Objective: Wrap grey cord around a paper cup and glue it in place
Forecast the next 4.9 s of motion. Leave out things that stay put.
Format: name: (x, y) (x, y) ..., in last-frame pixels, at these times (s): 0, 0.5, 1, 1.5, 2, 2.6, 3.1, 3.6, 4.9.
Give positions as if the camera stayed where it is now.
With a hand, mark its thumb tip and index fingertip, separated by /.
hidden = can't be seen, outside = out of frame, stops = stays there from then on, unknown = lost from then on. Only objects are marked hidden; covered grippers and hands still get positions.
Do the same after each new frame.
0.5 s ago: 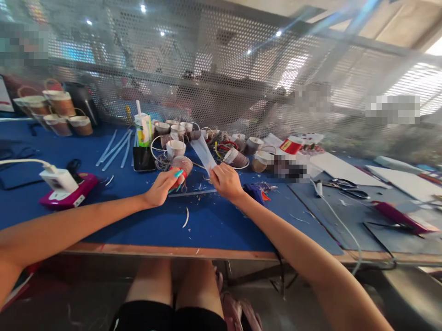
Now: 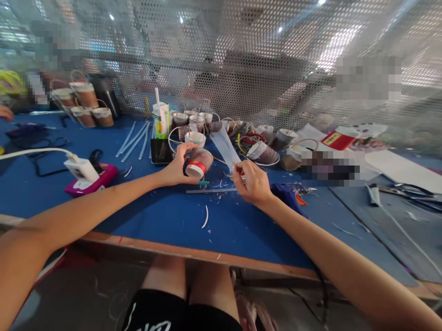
cord-wrapped paper cup with red band: (199, 164) (200, 173) (200, 171) (200, 171) (200, 171) (208, 175) (199, 154) (207, 168) (186, 149)
left hand: (200, 185)/(194, 146) (199, 191)/(200, 146) (200, 191)/(205, 147) (200, 190)/(205, 149) (201, 189)/(205, 155) (210, 200)/(206, 154) (203, 177)/(189, 145) (206, 186)/(200, 156) (190, 162)/(173, 143)
right hand: (234, 171)/(231, 173) (232, 174)/(230, 177) (229, 174)/(228, 178) (228, 174)/(227, 178) (229, 174)/(227, 177) (208, 196)/(220, 156) (214, 179)/(216, 168) (216, 174)/(217, 182) (266, 99)/(261, 104)

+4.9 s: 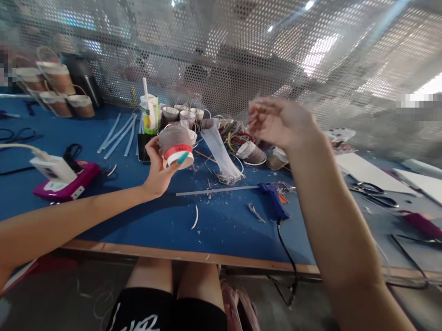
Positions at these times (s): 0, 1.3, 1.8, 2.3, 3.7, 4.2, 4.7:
cord-wrapped paper cup with red band: (176, 146) (190, 180) stops
bundle of grey cord: hidden hidden hidden hidden outside (157, 6) outside
left hand: (181, 160)/(162, 140) (212, 120)/(208, 127) (185, 26)/(185, 54) outside/(151, 31) (209, 82)/(195, 102) (150, 58)/(155, 68) outside
right hand: (259, 98)/(254, 103) (234, 67)/(237, 71) (198, 116)/(193, 101) (223, 105)/(224, 107) unknown

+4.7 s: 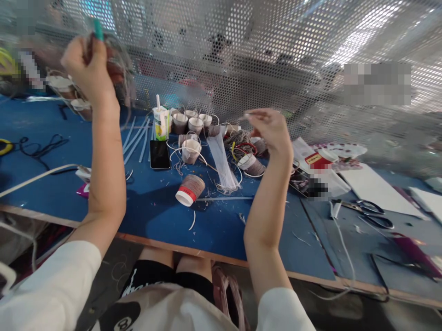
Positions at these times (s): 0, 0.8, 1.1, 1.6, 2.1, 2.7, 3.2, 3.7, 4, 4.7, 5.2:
bundle of grey cord: (119, 74) (173, 126) (167, 137) (165, 131) (166, 131) (160, 145) (161, 155) stops
wrapped cup with lace trim and handle: (191, 151) (191, 151) (191, 151) (191, 151) (191, 151) (198, 150) (212, 145) stops
wrapped cup with lace trim and handle: hidden hidden hidden hidden hidden (187, 142) (187, 142) (191, 140) (187, 126) (205, 110) (212, 103)
left hand: (94, 41)/(106, 51) (168, 126)/(175, 114) (158, 135)/(169, 124) (157, 122)/(165, 121) (174, 111)/(169, 115) (171, 111)/(170, 117) unknown
right hand: (245, 119)/(246, 118) (255, 146)/(263, 142) (250, 140)/(256, 133) (235, 145)/(246, 138) (241, 137)/(253, 128) (193, 149)/(196, 131) (208, 141)/(219, 129) (212, 130)/(215, 140) (218, 131)/(216, 134) (230, 127)/(230, 131) (239, 116)/(239, 126)

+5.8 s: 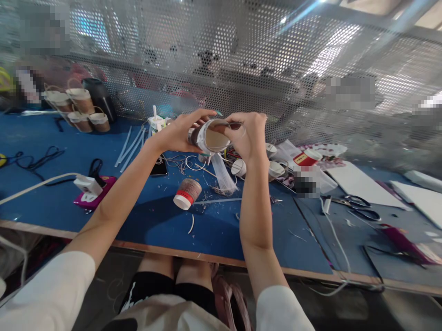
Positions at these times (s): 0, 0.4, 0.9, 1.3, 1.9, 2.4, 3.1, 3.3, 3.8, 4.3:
wrapped cup with lace trim and handle: (210, 136) (212, 136) (195, 114) (199, 117) (189, 127) (194, 134) (193, 131) (200, 119) (197, 109) (204, 115)
left hand: (206, 154)/(218, 115) (207, 153)/(220, 118) (190, 110)/(185, 89) (194, 121)/(187, 97) (195, 133)/(180, 118) (196, 147)/(188, 124) (196, 140)/(186, 120) (196, 132)/(190, 107) (195, 122)/(189, 88) (196, 114)/(187, 99)
right hand: (211, 118)/(219, 132) (217, 121)/(220, 134) (226, 119)/(238, 106) (203, 140)/(190, 141) (208, 115)/(197, 137) (199, 129)/(196, 134) (198, 137)/(195, 139) (200, 129)/(197, 133) (263, 118)/(241, 127) (208, 121)/(203, 118)

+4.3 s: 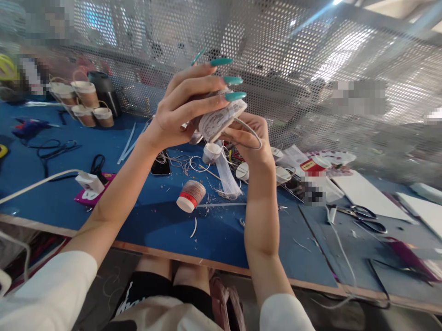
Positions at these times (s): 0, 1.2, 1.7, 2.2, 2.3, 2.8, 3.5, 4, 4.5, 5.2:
cord-wrapped paper cup with red band: (191, 196) (191, 196) (191, 196) (191, 196) (191, 196) (191, 196) (191, 196) (193, 184) (213, 157) hidden
wrapped cup with lace trim and handle: (211, 153) (211, 153) (211, 153) (211, 153) (211, 153) (210, 151) (208, 120) (206, 114) (195, 159) (207, 161)
wrapped cup with lace trim and handle: (218, 118) (183, 139) (183, 142) stops
left hand: (208, 115)/(198, 99) (185, 148)/(176, 137) (187, 144)/(189, 140) (207, 127)/(208, 129) (202, 129)/(203, 135) (187, 144)/(192, 139) (208, 138)/(209, 110) (189, 123)/(203, 112) (174, 158)/(194, 155) (194, 164)/(200, 158)
right hand: (221, 123)/(214, 120) (204, 160)/(213, 134) (226, 127)/(224, 130) (241, 109)/(215, 118) (231, 112)/(219, 120) (204, 154)/(213, 136) (206, 139)/(225, 97) (185, 194)/(202, 165) (199, 157)/(210, 144) (261, 223)/(271, 218)

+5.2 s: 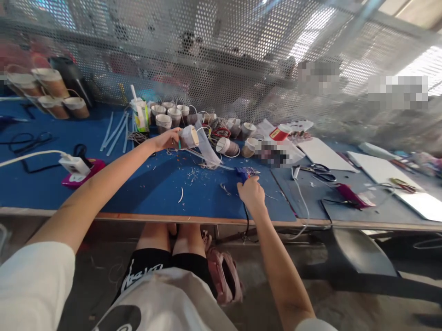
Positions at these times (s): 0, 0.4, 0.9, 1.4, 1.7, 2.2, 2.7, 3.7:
wrapped cup with lace trim and handle: (189, 137) (183, 137) (176, 159) (182, 159) (187, 156) (179, 161) (184, 162) (187, 161)
blue hot glue gun: (245, 175) (254, 170) (240, 157) (226, 158) (230, 154) (212, 165) (204, 169) (207, 167)
left hand: (177, 140)/(182, 135) (170, 140)/(178, 134) (163, 155)/(180, 149) (176, 182)/(186, 146) (185, 169)/(192, 142) (174, 176)/(190, 147) (182, 184)/(187, 150) (194, 185)/(197, 153)
right hand: (240, 184)/(249, 180) (249, 177)/(254, 178) (237, 161)/(236, 167) (220, 155)/(220, 155) (219, 150)/(218, 153) (201, 172)/(207, 170) (195, 173)/(201, 174) (199, 171)/(204, 175)

